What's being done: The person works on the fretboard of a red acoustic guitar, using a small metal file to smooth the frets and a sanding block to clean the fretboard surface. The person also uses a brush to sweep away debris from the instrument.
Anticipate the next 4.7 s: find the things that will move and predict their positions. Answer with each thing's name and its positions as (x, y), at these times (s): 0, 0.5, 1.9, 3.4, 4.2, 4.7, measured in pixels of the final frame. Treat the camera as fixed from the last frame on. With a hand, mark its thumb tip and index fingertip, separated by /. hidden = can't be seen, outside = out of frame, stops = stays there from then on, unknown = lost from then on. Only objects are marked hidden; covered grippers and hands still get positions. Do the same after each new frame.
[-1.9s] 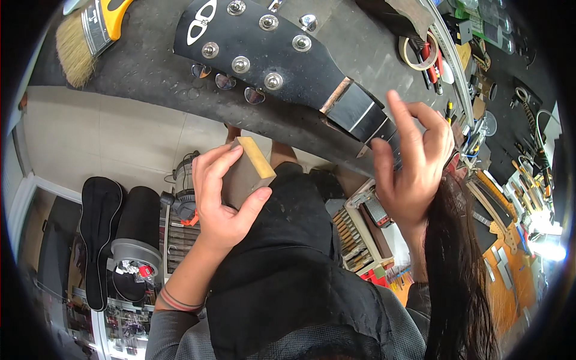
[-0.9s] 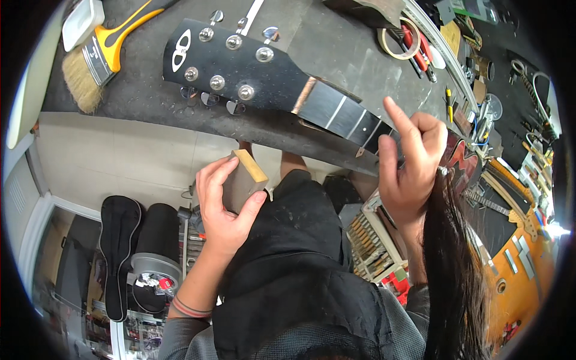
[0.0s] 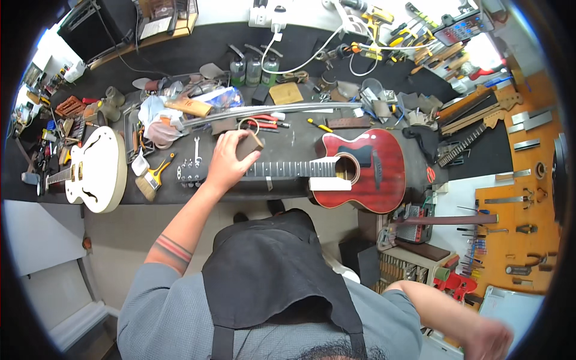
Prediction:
yellow and grey sanding block: (249, 146) (287, 138) (287, 144) hidden hidden hidden
small thin metal blade: (269, 184) hidden hidden (242, 166) (245, 167) (248, 167)
left hand: (258, 155)/(248, 135) (280, 146)/(289, 127) (253, 217)/(256, 219) (246, 176)/(242, 173) (248, 179)/(245, 174) (250, 180)/(246, 173)

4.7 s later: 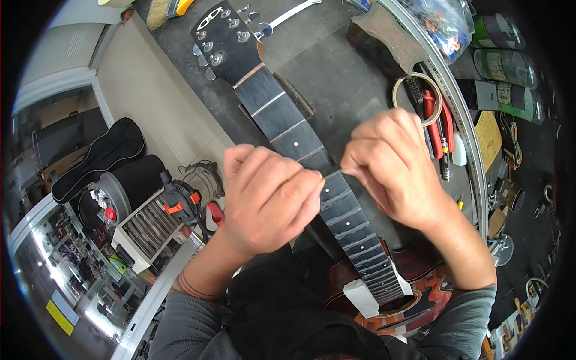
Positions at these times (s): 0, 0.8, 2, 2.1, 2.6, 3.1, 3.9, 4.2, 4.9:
small thin metal blade: (332, 174) (336, 175) (327, 176) (319, 160) (318, 162) (318, 167) (320, 181) (308, 162) (313, 181)
left hand: (307, 178)/(314, 173) (311, 181)/(317, 176) (306, 180)/(309, 177) (299, 170)/(303, 164) (298, 172)/(302, 166) (298, 175)/(300, 168) (300, 185)/(303, 180) (294, 173)/(292, 166) (295, 186)/(294, 182)
right hand: (350, 170)/(349, 158) (349, 172)/(353, 158) (345, 172)/(342, 161) (340, 159)/(337, 148) (339, 161)/(336, 150) (339, 166)/(334, 152) (343, 176)/(335, 164) (335, 162)/(327, 150) (335, 177)/(327, 165)

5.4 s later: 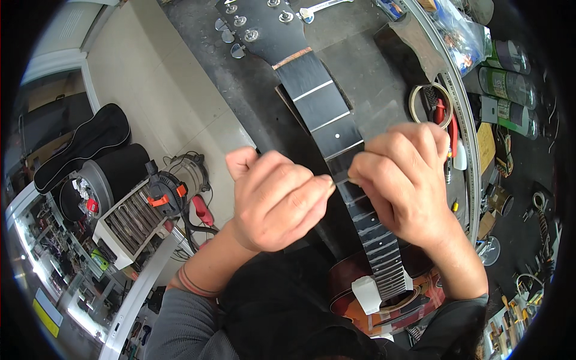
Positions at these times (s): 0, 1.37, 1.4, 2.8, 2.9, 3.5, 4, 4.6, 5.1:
small thin metal blade: (341, 180) (339, 165) (340, 169) (364, 174) (362, 170) (363, 165) (364, 168) (355, 165) (357, 169)
left hand: (316, 183)/(324, 177) (314, 172)/(321, 162) (316, 177)/(324, 168) (338, 180)/(346, 176) (338, 175)/(345, 171) (337, 170)/(346, 168) (336, 173)/(347, 169) (330, 169)/(341, 165) (331, 171)/(343, 168)
right hand: (361, 181)/(358, 164) (361, 168)/(354, 147) (363, 173)/(355, 152) (382, 170)/(384, 157) (381, 167)/(383, 155) (379, 162)/(384, 148) (380, 164)/(384, 151) (373, 163)/(376, 149) (375, 164)/(376, 151)

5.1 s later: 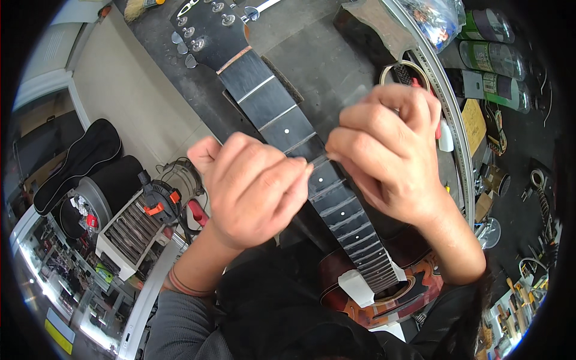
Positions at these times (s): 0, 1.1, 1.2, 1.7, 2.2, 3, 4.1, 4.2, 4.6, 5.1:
small thin metal blade: (319, 161) (315, 170) (317, 170) (304, 151) (299, 151) (309, 174) (299, 174) (301, 181) (292, 167) (281, 157)
left hand: (295, 166)/(300, 162) (291, 174)/(297, 169) (294, 176)/(299, 171) (281, 163)/(285, 155) (281, 164)/(284, 158) (287, 177)/(290, 173) (278, 181)/(280, 178) (282, 187)/(284, 184) (274, 176)/(275, 174) (263, 164)/(258, 162)
right hand: (340, 154)/(336, 141) (336, 163)/(335, 148) (338, 168)/(337, 152) (333, 148)/(330, 135) (325, 154)/(322, 139) (331, 169)/(329, 156) (322, 173)/(319, 160) (323, 177)/(320, 164) (316, 168)/(315, 156) (313, 150)/(301, 131)

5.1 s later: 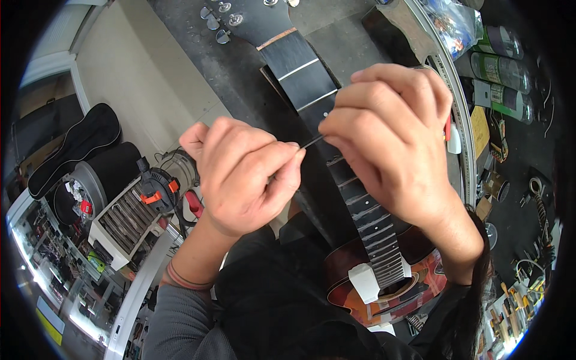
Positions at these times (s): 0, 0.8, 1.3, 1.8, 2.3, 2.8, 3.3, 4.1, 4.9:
small thin metal blade: (312, 142) (337, 175) (340, 189) (337, 188) (344, 186) (348, 178) (352, 177) (356, 171) (356, 153)
left hand: (288, 149)/(289, 146) (314, 182)/(318, 177) (317, 195)/(323, 189) (315, 193)/(321, 188) (319, 190)/(327, 185) (323, 184)/(333, 177) (326, 182)/(337, 176) (329, 179)/(343, 173) (328, 166)/(345, 158)
right hand: (343, 138)/(338, 117) (355, 182)/(354, 163) (362, 192)/(358, 173) (356, 189)/(356, 174) (361, 185)/(361, 169) (366, 179)/(366, 163) (370, 177)/(369, 163) (370, 170)/(374, 157) (370, 156)/(377, 142)

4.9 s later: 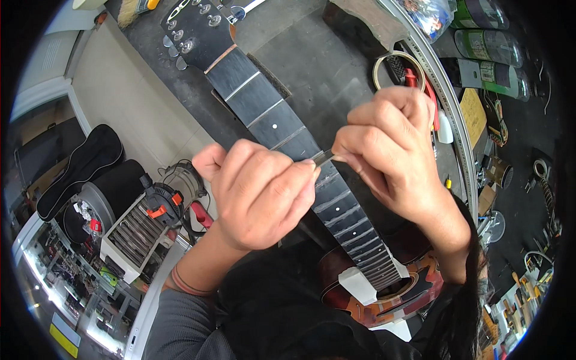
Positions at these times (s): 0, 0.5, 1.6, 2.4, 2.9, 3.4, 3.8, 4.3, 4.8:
small thin metal blade: (323, 158) (327, 160) (331, 177) (317, 162) (316, 163) (321, 168) (330, 180) (322, 183) (318, 182)
left hand: (298, 174)/(309, 165) (302, 175)/(311, 168) (304, 186)/(315, 181) (296, 172)/(303, 169) (296, 175)/(304, 171) (298, 178)/(306, 175) (307, 187)/(314, 186) (298, 188)/(305, 185) (294, 186)/(301, 184)
right hand: (341, 159)/(342, 144) (345, 159)/(346, 145) (347, 171)/(349, 158) (338, 161)/(337, 148) (339, 165)/(337, 151) (340, 168)/(340, 153) (348, 176)/(347, 163) (342, 182)/(341, 169) (340, 180)/(337, 168)

